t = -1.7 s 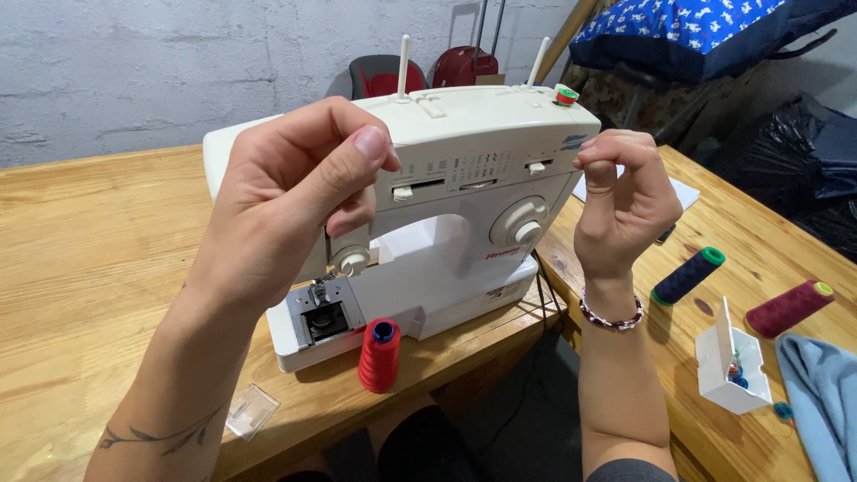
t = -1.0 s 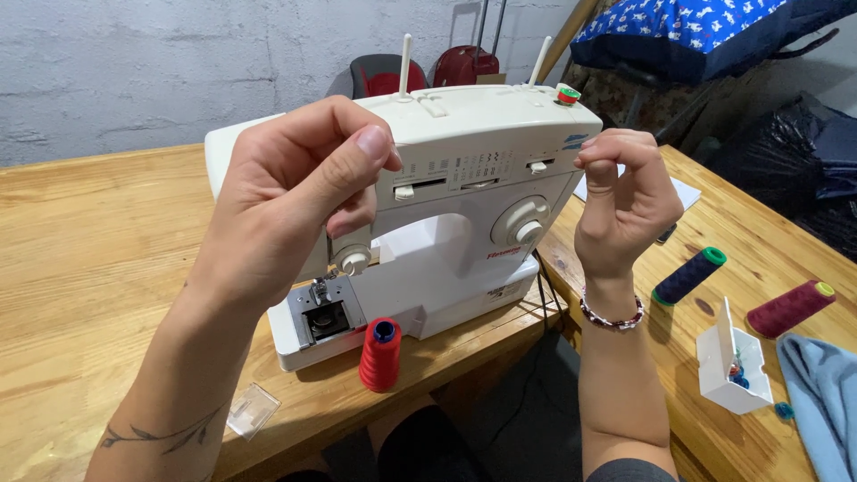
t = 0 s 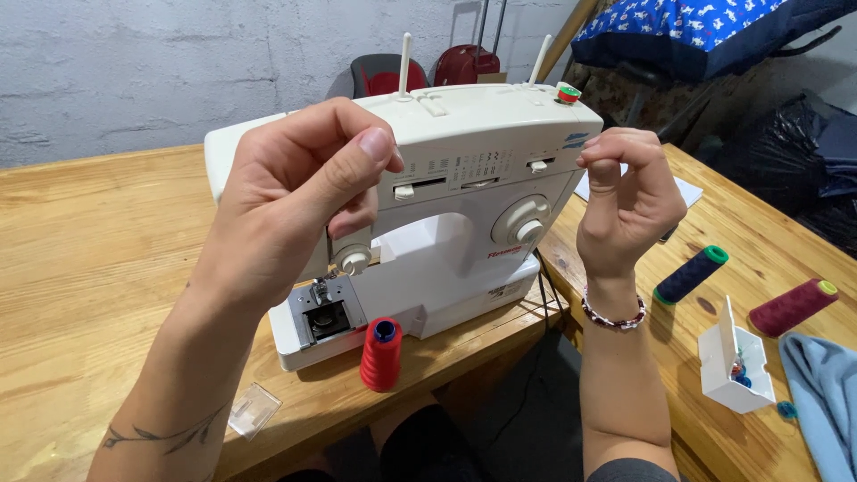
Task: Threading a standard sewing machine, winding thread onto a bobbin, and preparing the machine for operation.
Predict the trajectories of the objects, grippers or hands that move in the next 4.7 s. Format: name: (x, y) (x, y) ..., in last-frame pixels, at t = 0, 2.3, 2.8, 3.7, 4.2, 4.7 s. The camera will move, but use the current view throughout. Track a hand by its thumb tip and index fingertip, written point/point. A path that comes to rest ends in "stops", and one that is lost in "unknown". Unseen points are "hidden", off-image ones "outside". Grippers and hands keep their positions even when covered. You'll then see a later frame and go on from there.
metal scissors: hidden hidden outside (568, 336) (512, 299) (589, 262)

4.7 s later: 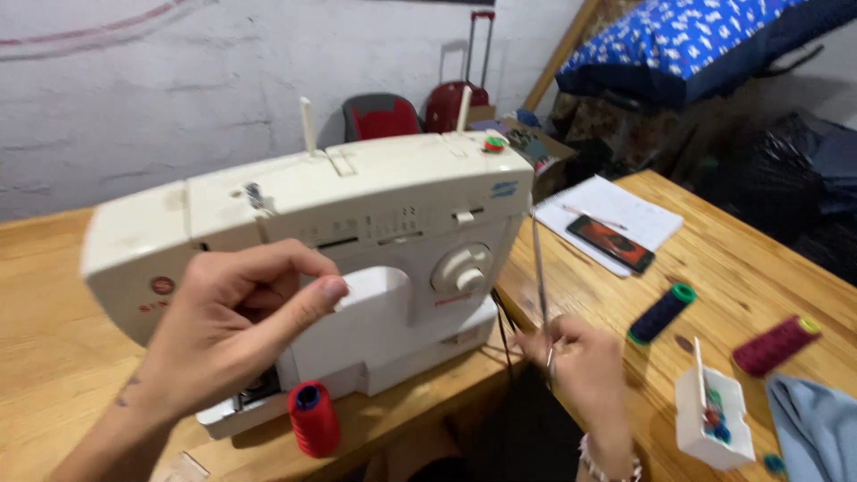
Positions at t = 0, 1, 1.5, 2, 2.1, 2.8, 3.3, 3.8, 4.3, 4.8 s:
red thread cone: (313, 420) (305, 411) (359, 408) outside (483, 397) outside (431, 474) (511, 404) hidden hidden
left hand: (341, 287)/(336, 311) outside outside (315, 464)/(303, 469) outside outside (402, 462)/outside outside outside (113, 434)/(104, 426)
right hand: (511, 342)/(545, 364) (303, 449)/(331, 386) (380, 422)/(388, 394) (507, 474)/(472, 456) (509, 428)/(503, 391) outside/(434, 431) outside (526, 434)/(516, 382) (570, 262)/(569, 280) unknown

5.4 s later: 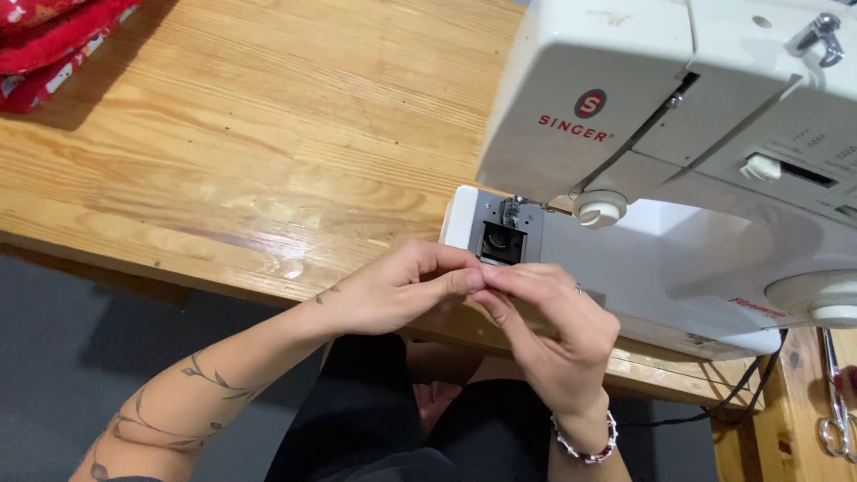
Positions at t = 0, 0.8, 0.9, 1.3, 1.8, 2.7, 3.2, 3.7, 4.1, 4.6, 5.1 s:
small red bobbin: (403, 217) (514, 264) (521, 251) (496, 238) (495, 238) outside outside outside outside hidden hidden
left hand: (482, 279)/(487, 304) (491, 270)/(498, 258) (486, 262)/(493, 253) (468, 242)/(474, 244) (467, 246)/(474, 248) outside outside (835, 12)/(816, 32) (763, 103)/(703, 105) (808, 80)/(738, 107) (713, 191)/(687, 179)
right hand: (479, 296)/(488, 277) (526, 264)/(519, 259) (536, 254)/(522, 252) (522, 238)/(505, 243) (525, 238)/(499, 239) outside outside outside outside (830, 61)/(853, 66) outside

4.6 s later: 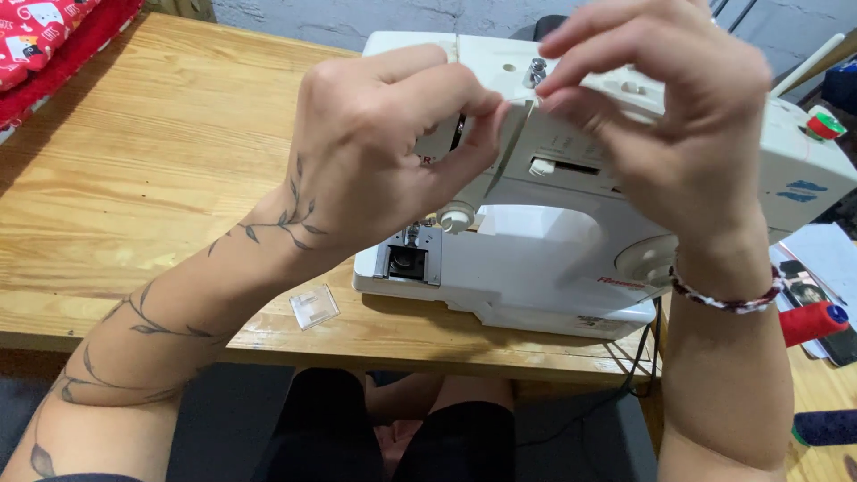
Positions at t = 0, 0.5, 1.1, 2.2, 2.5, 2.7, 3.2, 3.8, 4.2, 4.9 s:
left hand: (505, 101)/(477, 123) (509, 185)/(492, 180) (435, 238)/(444, 250) (403, 179)/(399, 170) (457, 150)/(454, 140) (479, 136)/(470, 119) (419, 195)/(400, 207) (374, 323)/(371, 311) (383, 355)/(392, 351) (391, 350)/(408, 310)
right hand: (536, 88)/(552, 90) (550, 42)/(563, 51) (549, 60)/(574, 79) (565, 61)/(572, 72) (561, 58)/(569, 69) (599, 61)/(595, 58) (836, 235)/(817, 210) (735, 286)/(746, 268) (656, 302)/(688, 287) (829, 127)/(810, 112)

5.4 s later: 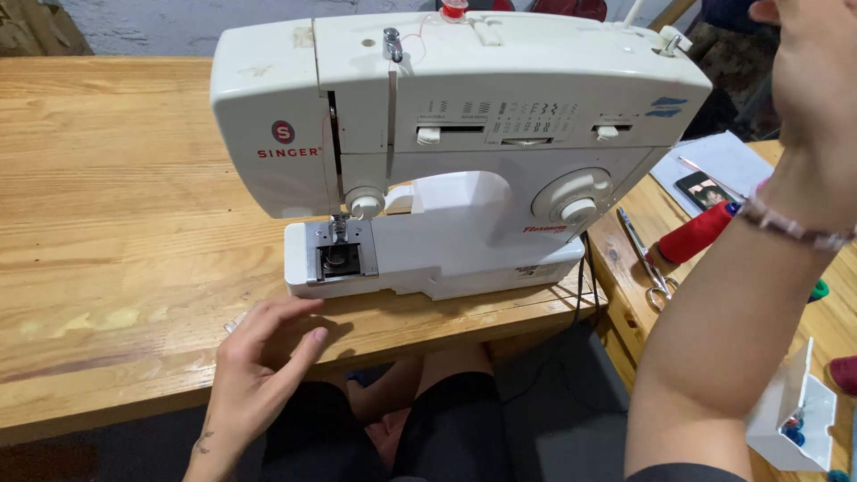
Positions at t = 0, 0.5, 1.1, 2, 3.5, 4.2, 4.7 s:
green bobbin with red thread: (528, 175) (360, 317) (613, 179) (421, 262) (330, 255) stops
left hand: (322, 336)/(323, 308) (239, 302)/(237, 282) (301, 282)/(286, 244) (300, 293)/(282, 259) (308, 270)/(302, 265) (321, 291)/(320, 283) (311, 288)/(306, 282)
right hand: (743, 18)/(725, 3) (362, 328)/(359, 316) (597, 184)/(679, 138) (426, 278)/(447, 187) (364, 250)/(352, 259) (367, 249)/(360, 262) (369, 249)/(361, 263)

